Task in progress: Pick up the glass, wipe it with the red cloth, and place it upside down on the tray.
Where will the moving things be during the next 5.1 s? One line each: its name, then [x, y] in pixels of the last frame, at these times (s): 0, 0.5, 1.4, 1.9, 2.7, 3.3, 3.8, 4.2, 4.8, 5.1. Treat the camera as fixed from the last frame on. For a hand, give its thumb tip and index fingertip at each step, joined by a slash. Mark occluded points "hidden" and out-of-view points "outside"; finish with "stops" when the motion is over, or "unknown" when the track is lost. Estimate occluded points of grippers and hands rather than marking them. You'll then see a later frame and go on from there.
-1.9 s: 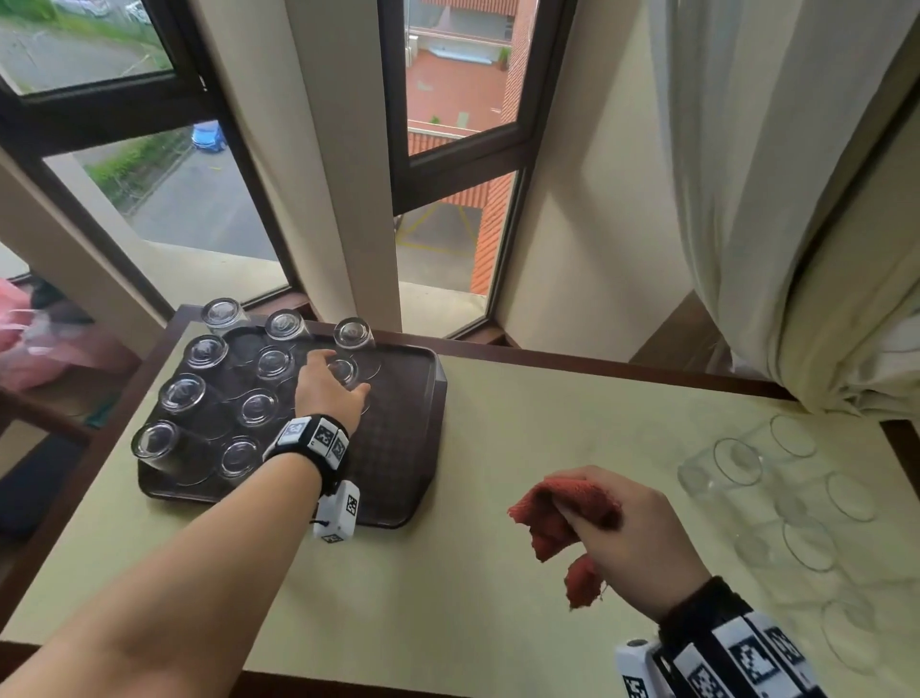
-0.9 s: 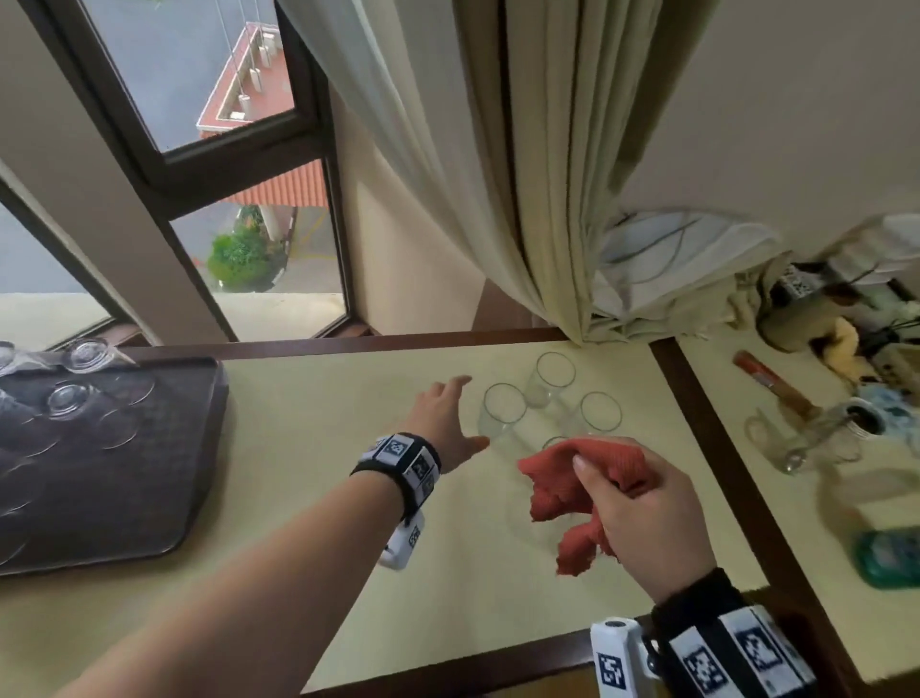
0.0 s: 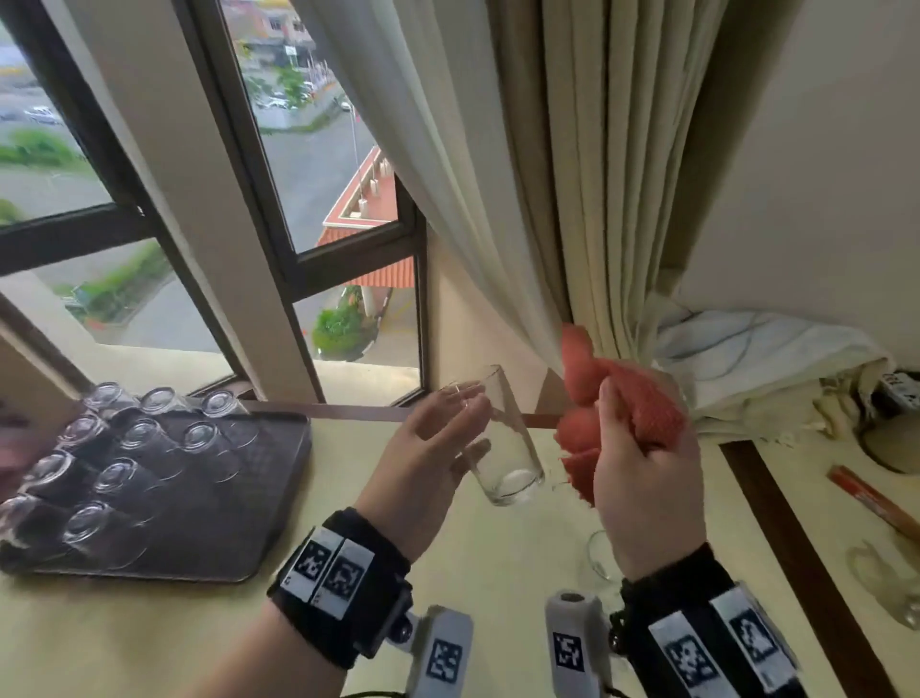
red cloth: [604, 410] [391, 379] [316, 337] [321, 276] [339, 339] [354, 340] [346, 354] [320, 349] [322, 397] [353, 283]
clear drinking glass: [494, 438] [326, 326] [253, 270] [272, 285] [277, 299] [287, 300] [304, 296] [287, 291] [248, 271] [315, 294]
left hand: [487, 401]/[489, 392] [273, 231]/[368, 268] [173, 184]/[315, 238] [194, 192]/[317, 226] [202, 222]/[323, 250] [276, 205]/[345, 270] [244, 223]/[335, 260] [227, 220]/[318, 248] [184, 170]/[288, 228] [242, 210]/[350, 262]
right hand: [609, 377]/[596, 367] [368, 432]/[362, 316] [284, 362]/[283, 298] [301, 328]/[292, 250] [325, 353]/[330, 295] [343, 323]/[334, 283] [335, 351]/[335, 298] [303, 368]/[299, 280] [279, 451]/[300, 387] [312, 320]/[319, 255]

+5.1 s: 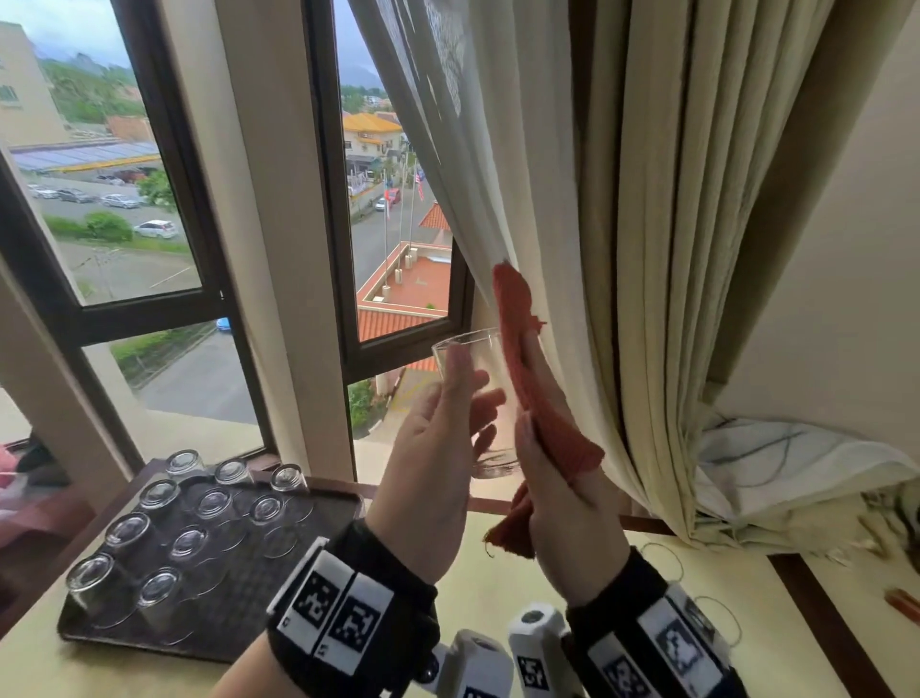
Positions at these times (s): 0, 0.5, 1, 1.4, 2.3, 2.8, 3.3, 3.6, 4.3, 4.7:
red cloth: [535, 403] [535, 415] [512, 434] [489, 485] [534, 419] [521, 421] [507, 464] [510, 432] [491, 477] [498, 459]
clear drinking glass: [479, 403] [489, 417] [471, 413] [455, 387] [483, 411] [474, 410] [477, 401] [464, 386] [462, 389] [457, 381]
left hand: [452, 345]/[490, 376] [452, 353]/[510, 382] [437, 355]/[485, 371] [484, 332]/[454, 356] [441, 355]/[504, 398] [432, 352]/[500, 390] [474, 348]/[472, 380] [408, 335]/[485, 369] [411, 337]/[483, 371] [439, 317]/[489, 358]
right hand: [514, 429]/[500, 379] [529, 422]/[507, 377] [509, 432]/[486, 397] [490, 505]/[493, 426] [522, 428]/[518, 367] [516, 412]/[493, 381] [506, 435]/[493, 393] [486, 477]/[498, 396] [486, 477]/[496, 403] [480, 510]/[486, 424]

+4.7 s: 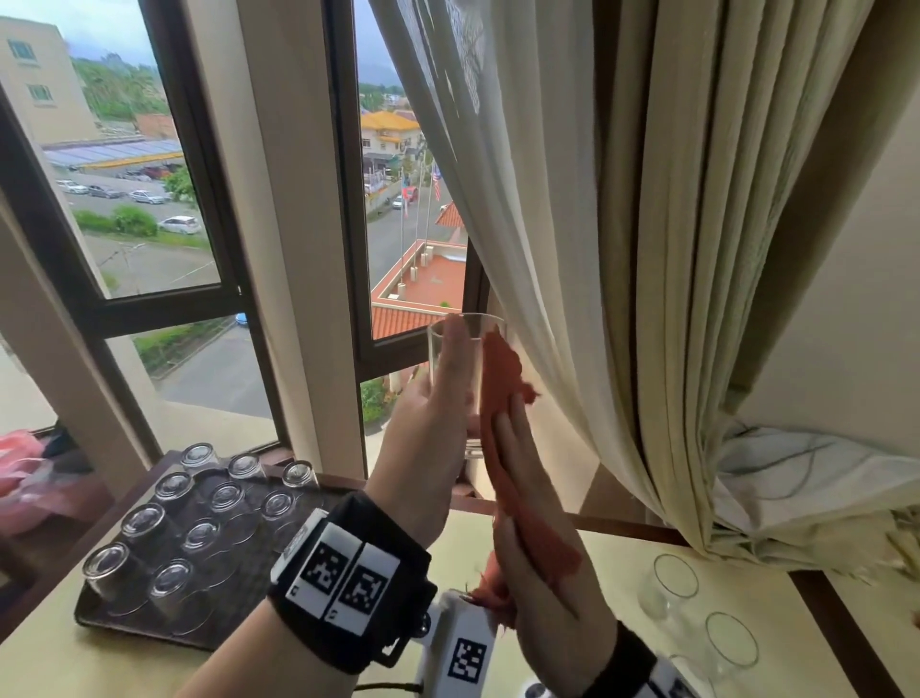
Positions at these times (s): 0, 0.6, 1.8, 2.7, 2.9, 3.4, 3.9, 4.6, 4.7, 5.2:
red cloth: [509, 468] [501, 451] [494, 504] [522, 410] [485, 462] [502, 460] [532, 507] [532, 435] [510, 464] [533, 435]
clear drinking glass: [469, 386] [476, 399] [454, 387] [468, 392] [449, 388] [453, 385] [516, 400] [479, 428] [462, 412] [481, 419]
left hand: [451, 320]/[501, 362] [434, 352]/[505, 387] [475, 334]/[470, 362] [422, 337]/[492, 374] [406, 340]/[480, 371] [457, 333]/[497, 368] [561, 407]/[521, 361] [509, 448]/[442, 383] [487, 426]/[421, 381] [494, 421]/[442, 387]
right hand: [489, 520]/[497, 431] [480, 475]/[478, 409] [486, 529]/[483, 441] [500, 419]/[484, 373] [467, 510]/[466, 426] [483, 489]/[489, 412] [587, 450]/[527, 427] [552, 376]/[509, 395] [535, 394]/[494, 407] [561, 383]/[506, 398]

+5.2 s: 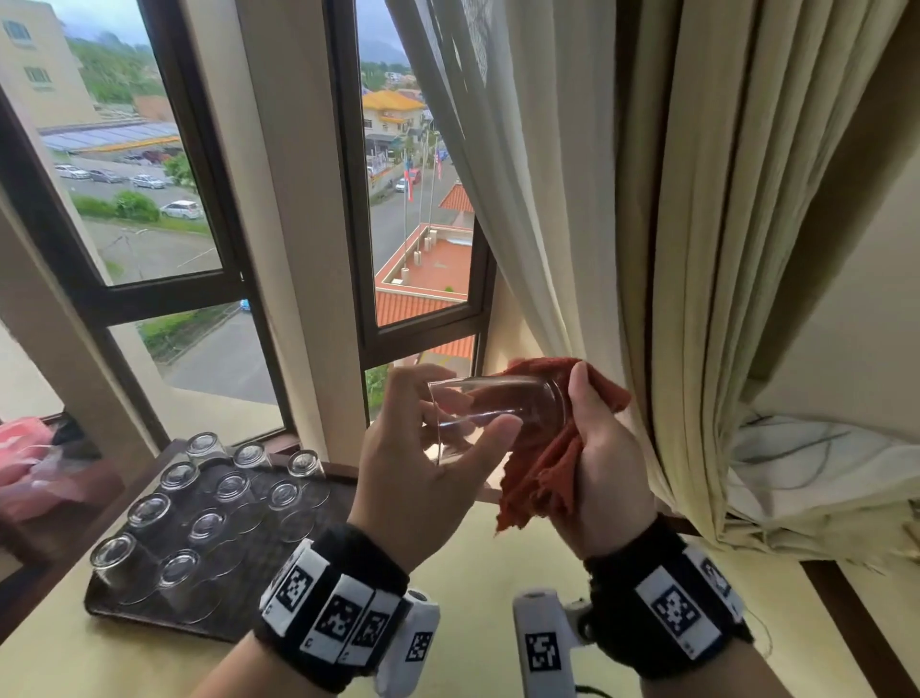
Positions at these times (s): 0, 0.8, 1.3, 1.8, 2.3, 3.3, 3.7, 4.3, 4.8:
red cloth: [549, 432] [525, 468] [546, 441] [524, 415] [518, 428] [506, 418] [537, 415] [492, 447] [494, 440]
clear drinking glass: [494, 416] [487, 401] [501, 438] [458, 366] [508, 376] [505, 382] [499, 391] [498, 414] [499, 412]
left hand: [509, 418]/[453, 382] [501, 397]/[459, 397] [523, 434]/[514, 448] [443, 340]/[509, 370] [508, 375]/[527, 398] [511, 375]/[517, 401] [502, 394]/[515, 395] [479, 381]/[488, 380] [475, 384]/[481, 370]
right hand: [581, 377]/[519, 392] [551, 417]/[518, 415] [547, 419]/[546, 414] [514, 462]/[494, 382] [465, 497]/[452, 469] [472, 479]/[469, 461] [526, 402]/[507, 402] [460, 479]/[466, 448] [492, 493]/[482, 481]

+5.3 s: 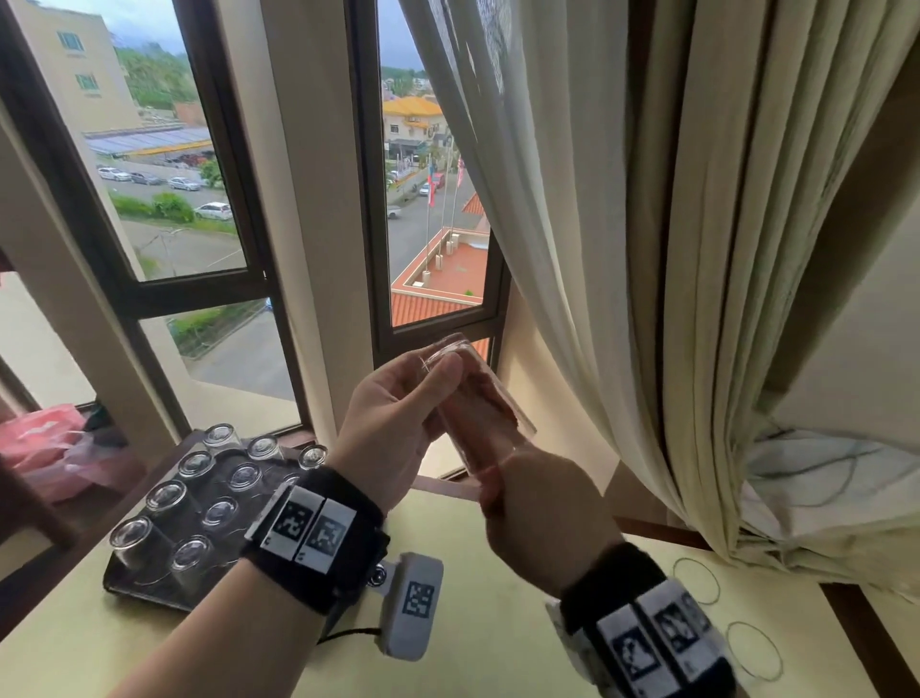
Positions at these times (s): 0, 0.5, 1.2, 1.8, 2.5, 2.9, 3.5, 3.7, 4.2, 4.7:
red cloth: [479, 427] [525, 418] [502, 463] [497, 459] [477, 525] [459, 532] [401, 545] [384, 591] [418, 623] [499, 653]
clear drinking glass: [479, 403] [497, 400] [509, 434] [502, 433] [470, 477] [411, 496] [284, 537] stops
left hand: [459, 367]/[465, 362] [456, 395]/[467, 368] [496, 404]/[496, 395] [499, 395]/[503, 390] [461, 455]/[469, 435] [404, 492]/[377, 446] [310, 525]/[268, 504] [297, 533]/[262, 514] [297, 541]/[268, 515] [309, 538]/[246, 508]
right hand: [489, 476]/[476, 487] [503, 408]/[501, 401] [492, 503]/[461, 453] [460, 527]/[447, 474] [436, 577]/[427, 520] [433, 542]/[430, 527] [393, 545]/[377, 532] [388, 587]/[358, 587] [422, 624]/[404, 613] [507, 654]/[491, 636]

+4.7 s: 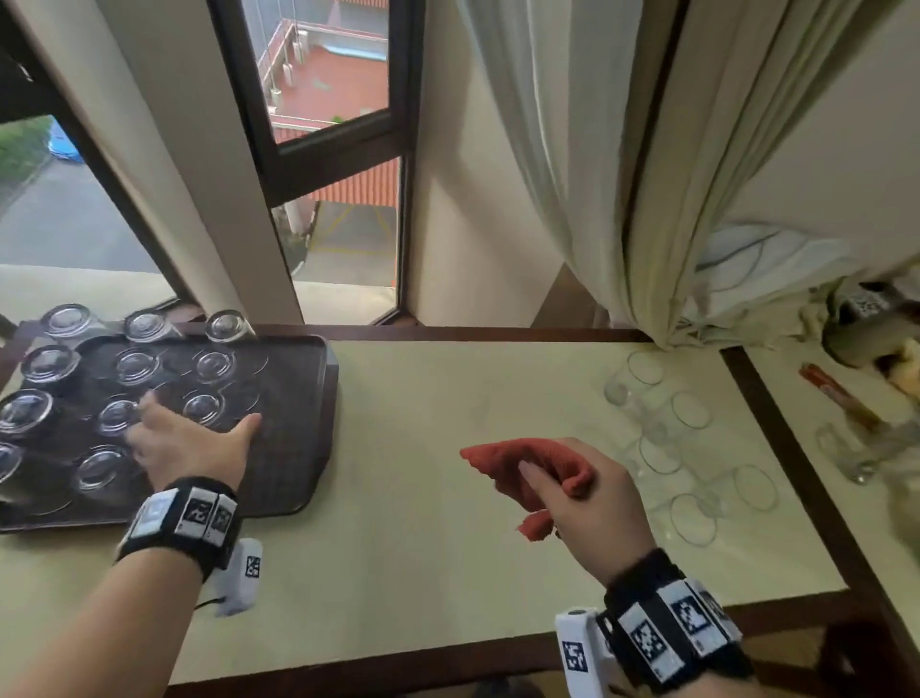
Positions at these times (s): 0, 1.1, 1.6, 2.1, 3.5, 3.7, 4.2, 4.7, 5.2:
red cloth: [529, 472] [864, 529] [903, 296] [857, 174] outside [887, 244] [913, 203] [855, 161] outside
clear drinking glass: [678, 518] [703, 520] [830, 358] [793, 141] [848, 113] [849, 101] [794, 81] [782, 33] [764, 59]
left hand: [261, 415]/[159, 401] [731, 537]/[680, 494] [819, 326]/[771, 324] outside/[777, 95] outside/[837, 43] outside/[779, 70] outside/[726, 41] outside/[723, 19] outside/[756, 50]
right hand: [536, 470]/[519, 460] [848, 524]/[843, 510] [885, 298]/[907, 281] [828, 223]/[840, 108] outside [906, 294]/[854, 150] [919, 296]/[856, 136] [807, 297]/[855, 138] [906, 229]/outside

